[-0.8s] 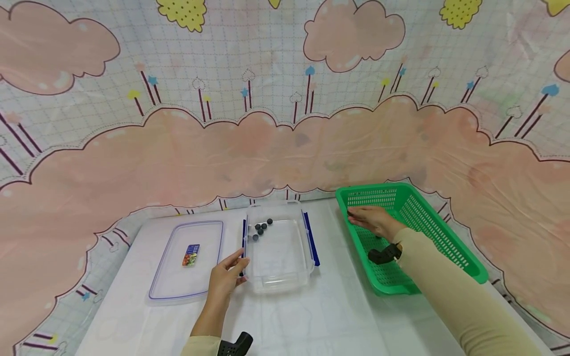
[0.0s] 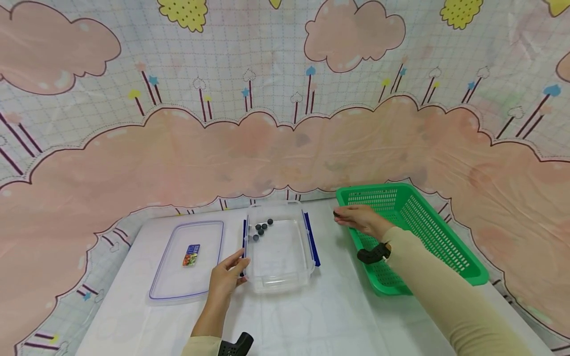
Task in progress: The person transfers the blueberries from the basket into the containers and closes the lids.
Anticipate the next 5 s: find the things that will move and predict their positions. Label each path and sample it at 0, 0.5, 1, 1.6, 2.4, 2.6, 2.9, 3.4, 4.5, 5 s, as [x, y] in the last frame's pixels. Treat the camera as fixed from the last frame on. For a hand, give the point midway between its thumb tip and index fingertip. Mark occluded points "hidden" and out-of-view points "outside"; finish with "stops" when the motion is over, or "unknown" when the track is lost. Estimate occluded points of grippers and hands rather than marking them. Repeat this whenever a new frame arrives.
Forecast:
blueberry: [336, 214] [322, 215] [306, 219] [288, 220] [279, 219] [276, 220] [270, 225] [271, 228] stops
right hand: [330, 211] [316, 212] [300, 219] [281, 218] [272, 216] [270, 218] [264, 224] [266, 226] [317, 183] [372, 199]

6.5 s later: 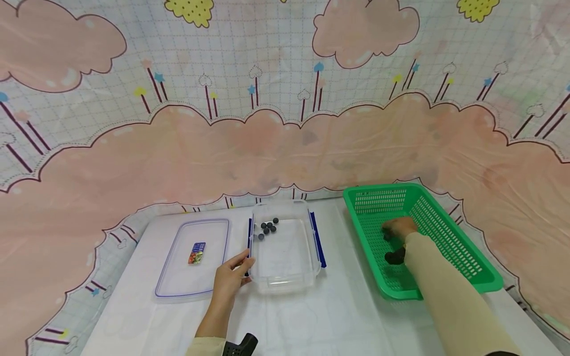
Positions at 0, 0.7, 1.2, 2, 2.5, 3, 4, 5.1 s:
blueberry: [385, 230] [386, 223] [377, 214] [370, 213] [363, 217] [352, 219] [306, 221] [275, 228]
right hand: [379, 227] [379, 217] [371, 208] [362, 209] [356, 214] [347, 215] [301, 219] [269, 227]

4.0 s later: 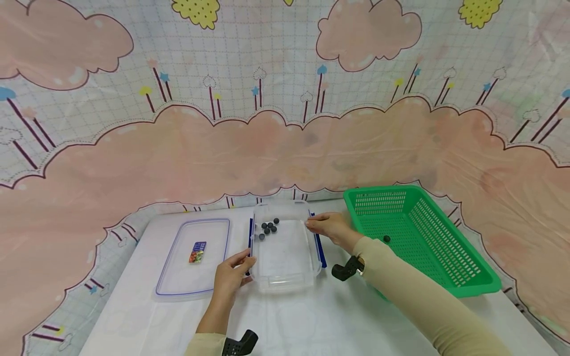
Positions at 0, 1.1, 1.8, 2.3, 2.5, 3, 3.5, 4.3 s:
blueberry: [306, 223] [275, 230] [271, 235] stops
right hand: [301, 221] [269, 228] [282, 205] [387, 206] [388, 225] [378, 239] [377, 240] [375, 234]

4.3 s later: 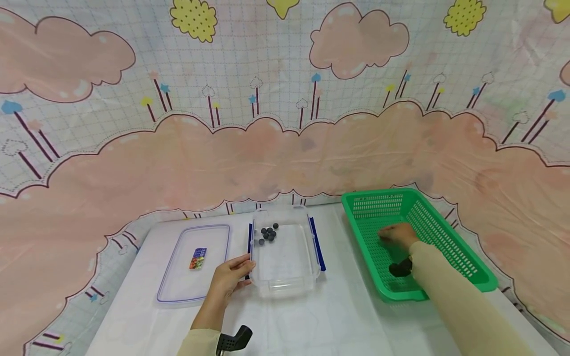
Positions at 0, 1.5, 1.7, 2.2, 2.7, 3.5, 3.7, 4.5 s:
blueberry: [382, 237] [367, 230] [363, 231] [352, 227] [330, 222] [300, 222] [294, 222] [279, 233]
right hand: [372, 233] [359, 227] [356, 227] [345, 225] [323, 222] [295, 221] [288, 220] [273, 232]

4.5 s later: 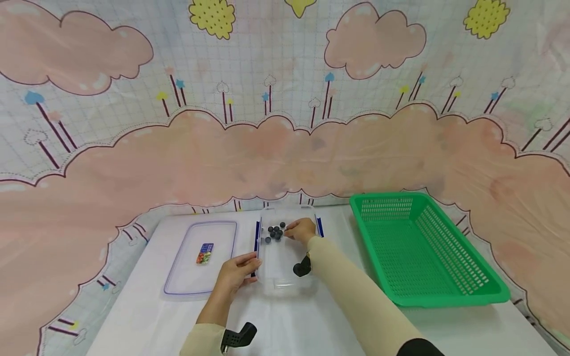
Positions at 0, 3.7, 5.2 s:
clear plastic lid with blue rim and label: [203, 257] [204, 257] [216, 240]
left hand: [253, 257] [164, 277] [177, 259]
right hand: [280, 231] [227, 258] [243, 235]

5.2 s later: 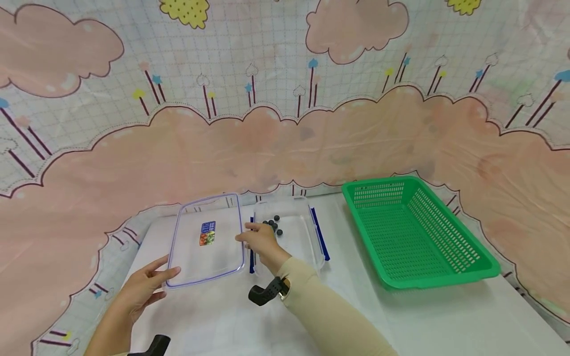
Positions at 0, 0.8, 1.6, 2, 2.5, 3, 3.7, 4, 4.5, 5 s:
clear plastic lid with blue rim and label: [207, 239] [261, 229] [284, 230] stops
left hand: [169, 262] [226, 249] [251, 245] [252, 246] [252, 248] [252, 246] [247, 248] [244, 241] [249, 236] [249, 235]
right hand: [234, 232] [285, 223] [309, 226] [309, 227] [308, 229] [309, 229] [314, 229] [312, 229] stops

